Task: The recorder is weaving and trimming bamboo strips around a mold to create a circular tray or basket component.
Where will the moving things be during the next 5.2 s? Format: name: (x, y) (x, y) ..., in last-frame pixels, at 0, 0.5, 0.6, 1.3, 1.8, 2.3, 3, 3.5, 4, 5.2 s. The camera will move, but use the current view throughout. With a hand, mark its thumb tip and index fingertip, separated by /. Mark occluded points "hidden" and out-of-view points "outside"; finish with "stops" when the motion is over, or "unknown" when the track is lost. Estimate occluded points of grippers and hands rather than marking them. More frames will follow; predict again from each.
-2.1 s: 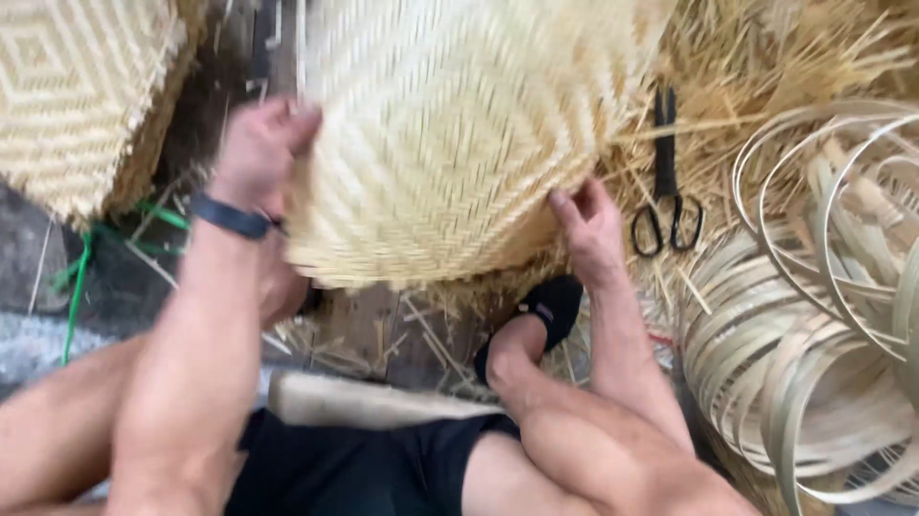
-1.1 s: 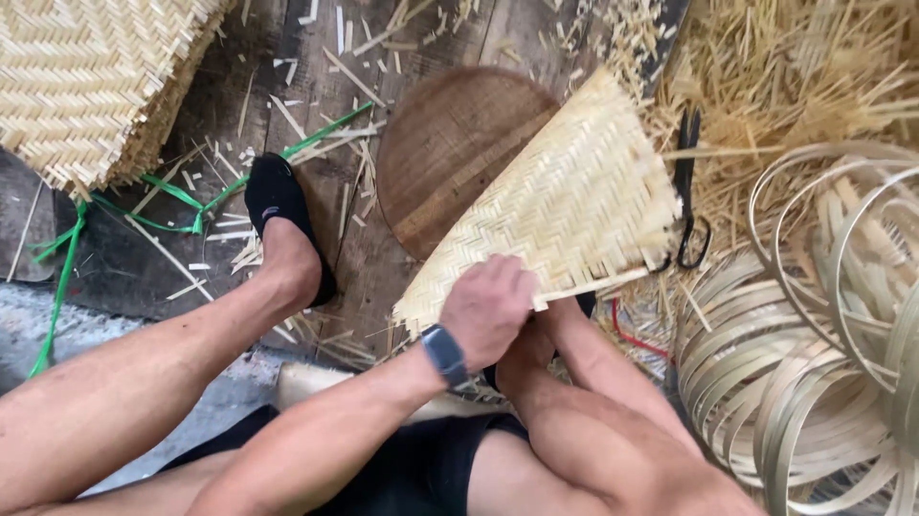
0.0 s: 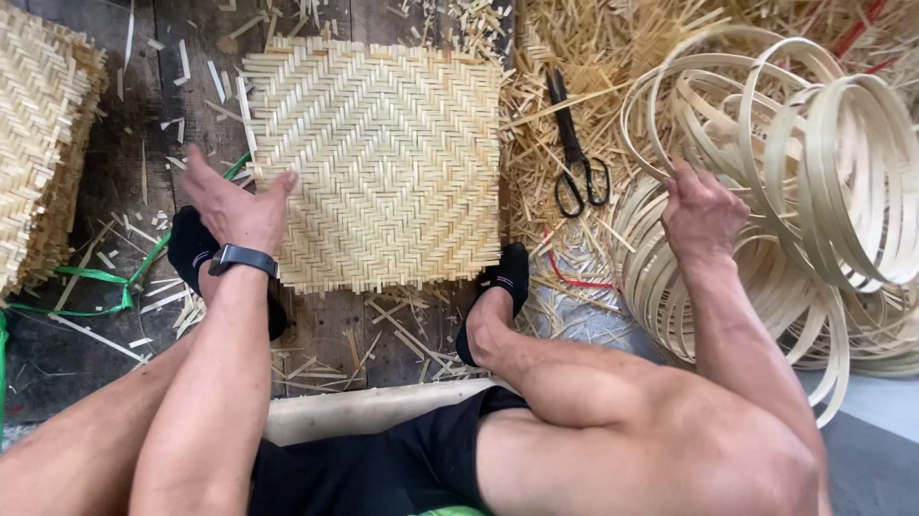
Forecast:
pale woven bamboo mat: (376, 165) (380, 168) (380, 168) (380, 168) (380, 168) (380, 168) (380, 168) (380, 168) (399, 178) (384, 189)
thin bamboo hoop: (735, 126) (474, 158) (455, 147) (392, 176) (361, 152) (374, 172) (381, 175) (376, 177) (387, 180) (383, 194)
left hand: (291, 180)/(197, 150) (285, 75)/(353, 92) (274, 88)/(319, 107) (247, 145)/(274, 176) (203, 164)/(222, 136) (267, 174)/(259, 165) (275, 179)/(266, 169) (279, 164)/(256, 152) (378, 84)/(379, 64) (300, 106)/(302, 121)
right hand: (669, 184)/(676, 178) (596, 275)/(579, 247) (620, 219)/(633, 167) (581, 98)/(521, 132) (510, 132)/(510, 127) (486, 165)/(491, 150) (486, 166)/(490, 155) (458, 183)/(475, 152) (354, 280)/(348, 239) (471, 115)/(465, 139)

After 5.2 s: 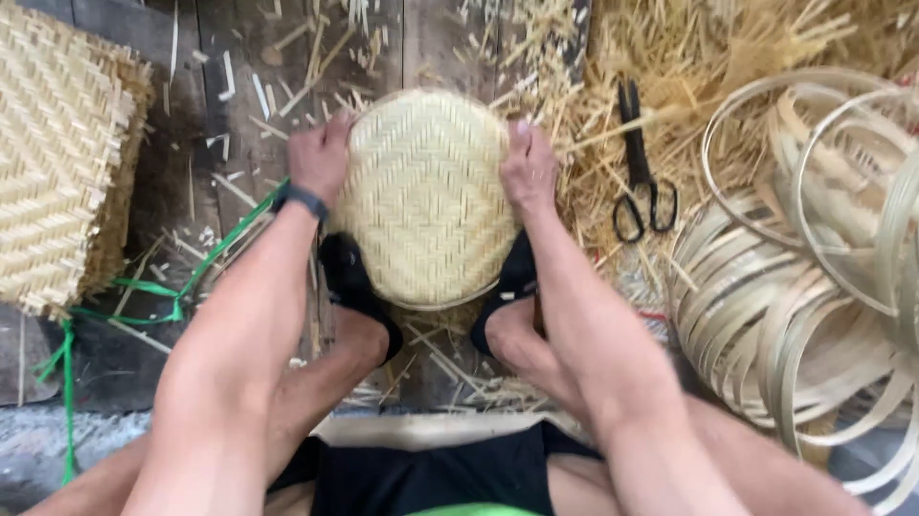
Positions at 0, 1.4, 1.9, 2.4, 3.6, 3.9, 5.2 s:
pale woven bamboo mat: (428, 198) (462, 193) (450, 210) (445, 214) (428, 199) (429, 201) (440, 204)
thin bamboo hoop: (428, 208) (462, 196) (451, 210) (445, 214) (428, 199) (429, 201) (440, 204)
round wooden mold: hidden (462, 189) (451, 207) (445, 212) (428, 197) (429, 199) (440, 204)
black scissors: (638, 168) (638, 168) (638, 168) (638, 168) (554, 195) (550, 183) (534, 174)
left hand: (346, 113)/(348, 125) (328, 142)/(374, 156) (424, 222)/(373, 171) (414, 218)/(392, 151) (467, 250)/(498, 188) (461, 263)/(501, 203) (496, 179)/(402, 162)
right hand: (524, 122)/(515, 145) (583, 179)/(550, 176) (472, 192)/(484, 133) (593, 192)/(597, 188) (576, 223)/(582, 233) (567, 200)/(580, 209) (547, 209)/(567, 196)

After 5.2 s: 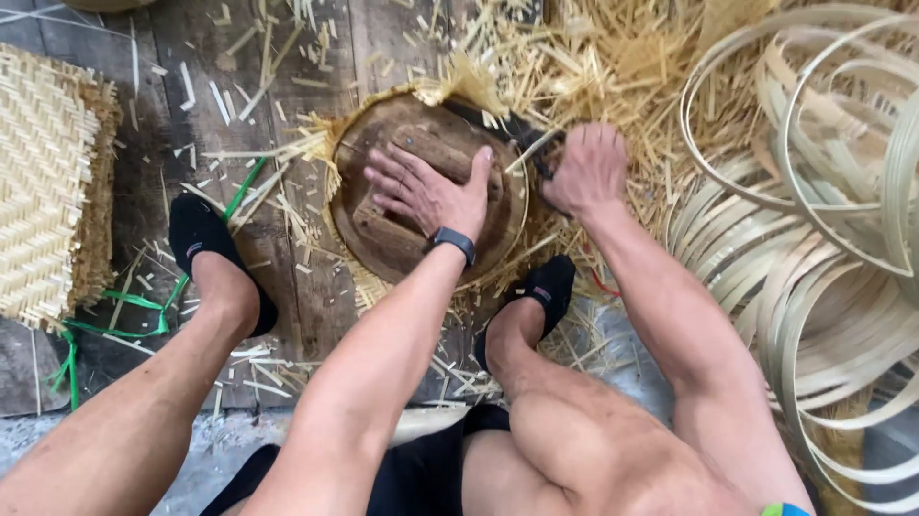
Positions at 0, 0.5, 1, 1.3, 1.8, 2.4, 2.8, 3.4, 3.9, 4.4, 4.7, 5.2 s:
pale woven bamboo mat: (428, 186) (432, 193) (435, 199) (438, 197) (437, 195) (427, 191) (437, 199) (442, 204) (441, 201) (447, 192) (444, 190) (434, 198)
thin bamboo hoop: (428, 186) (432, 193) (435, 199) (438, 197) (437, 195) (427, 191) (437, 199) (442, 204) (441, 201) (447, 192) (444, 190) (434, 198)
round wooden mold: (428, 186) (432, 193) (435, 199) (438, 197) (437, 195) (427, 191) (437, 199) (443, 201) (442, 198) (447, 189) (444, 187) (434, 198)
black scissors: (528, 140) (533, 143) (538, 155) (555, 156) (539, 149) (516, 131) (528, 140) (542, 143) (541, 143) (573, 194) (559, 183) (546, 163)
left hand: (486, 152)/(383, 146) (501, 189)/(414, 138) (500, 228)/(444, 146) (492, 244)/(470, 157) (473, 253)/(488, 177) (492, 216)/(433, 172) (495, 240)/(453, 173) (479, 258)/(470, 190) (450, 272)/(474, 205) (456, 263)/(475, 214) (474, 255)/(477, 199) (501, 171)/(404, 153)
right hand: (558, 176)/(578, 159) (555, 170)/(586, 153) (571, 179)/(592, 152) (568, 167)/(590, 157) (550, 158)/(580, 137) (562, 153)/(576, 144) (559, 177)/(592, 173) (575, 162)/(599, 156) (579, 152)/(597, 154) (586, 232)/(621, 213) (567, 221)/(603, 207) (560, 195)/(593, 182)

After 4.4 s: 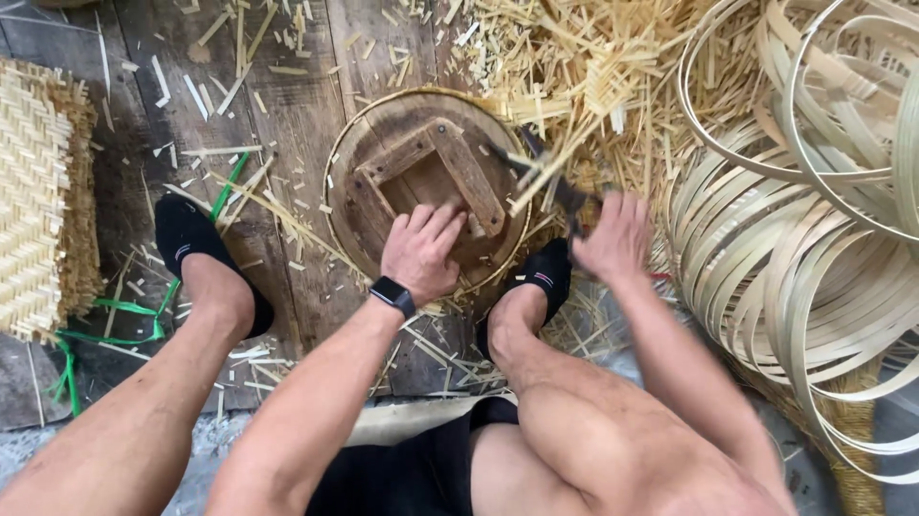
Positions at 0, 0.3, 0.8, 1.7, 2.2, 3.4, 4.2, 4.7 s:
black scissors: (557, 186) (542, 177) (527, 156) (554, 137) (548, 147) (580, 124) (582, 116) (582, 116)
left hand: (443, 263)/(458, 212) (461, 255)/(459, 198) (482, 167)/(381, 155) (485, 221)/(423, 146) (471, 248)/(448, 162) (481, 208)/(417, 150) (481, 117)/(466, 117) (352, 135)/(341, 134)
right hand: (574, 222)/(608, 201) (554, 213)/(589, 196) (545, 186)/(578, 172) (588, 169)/(608, 161) (575, 156)/(600, 171) (611, 163)/(618, 161) (503, 200)/(509, 204) (506, 214)/(512, 211)

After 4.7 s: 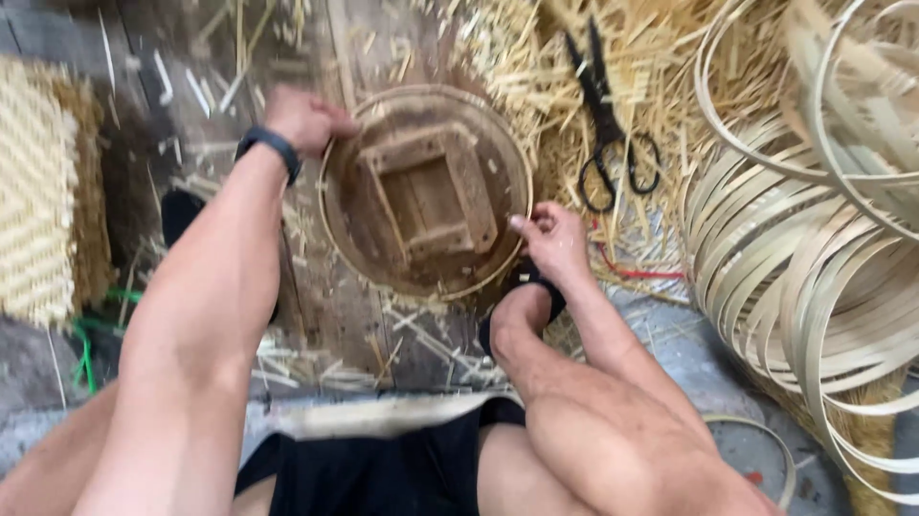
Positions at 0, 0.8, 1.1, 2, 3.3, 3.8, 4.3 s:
pale woven bamboo mat: (427, 192) (425, 145) (425, 136) (361, 127) hidden hidden hidden
thin bamboo hoop: (427, 192) (425, 145) (425, 136) (361, 127) hidden hidden hidden
round wooden mold: (427, 192) (427, 143) (427, 131) (541, 189) (417, 150) (428, 148) hidden
yellowish woven bamboo mat: (32, 186) (32, 186) (32, 186) (32, 186) outside outside (311, 158)
left hand: (356, 133)/(345, 131) (349, 210)/(342, 214) (390, 239)/(382, 238) (320, 221)/(327, 229) (62, 206)/(58, 216) outside (10, 134)/(47, 142)
right hand: (515, 219)/(522, 215) (514, 202)/(529, 186) (512, 197)/(520, 201) (601, 201)/(549, 171) (525, 203)/(509, 218) (535, 205)/(524, 213) (523, 219)/(528, 98)

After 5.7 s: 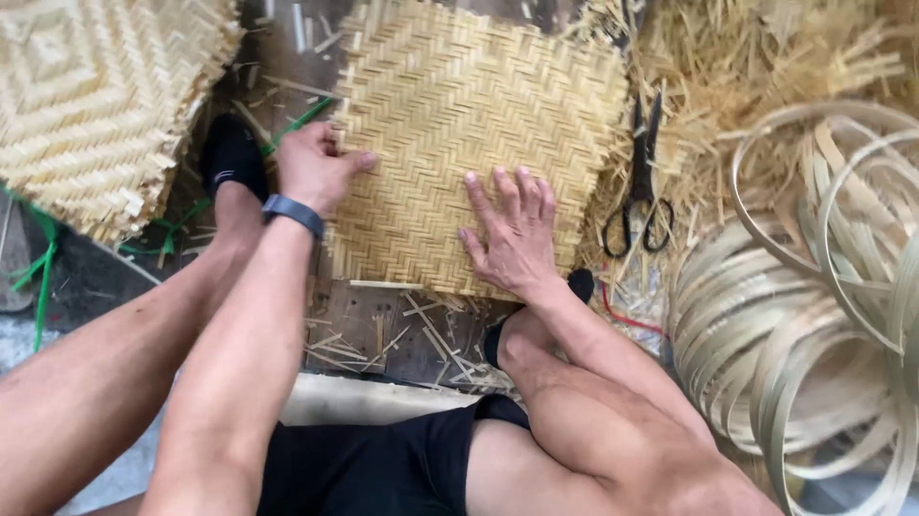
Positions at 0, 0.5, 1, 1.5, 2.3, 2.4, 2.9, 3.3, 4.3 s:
yellowish woven bamboo mat: (471, 151) (448, 152) (463, 178) stops
thin bamboo hoop: (840, 201) (842, 193) (696, 158) (549, 221) (474, 230) (464, 227) (455, 250) (447, 207) (461, 211)
left hand: (366, 157)/(348, 140) (361, 160)/(328, 132) (423, 68)/(421, 67) (353, 88)/(388, 122) (318, 91)/(365, 115) (314, 104)/(359, 127) (323, 130)/(341, 161) (333, 134)/(329, 128) (363, 151)/(356, 151)
right hand: (462, 234)/(470, 177) (717, 213)/(745, 210) (684, 275)/(676, 276) (811, 142)/(779, 86) (698, 156)/(651, 145) (683, 152)/(639, 142) (643, 135)/(624, 177) (572, 183)/(580, 157) (572, 194)/(577, 179)

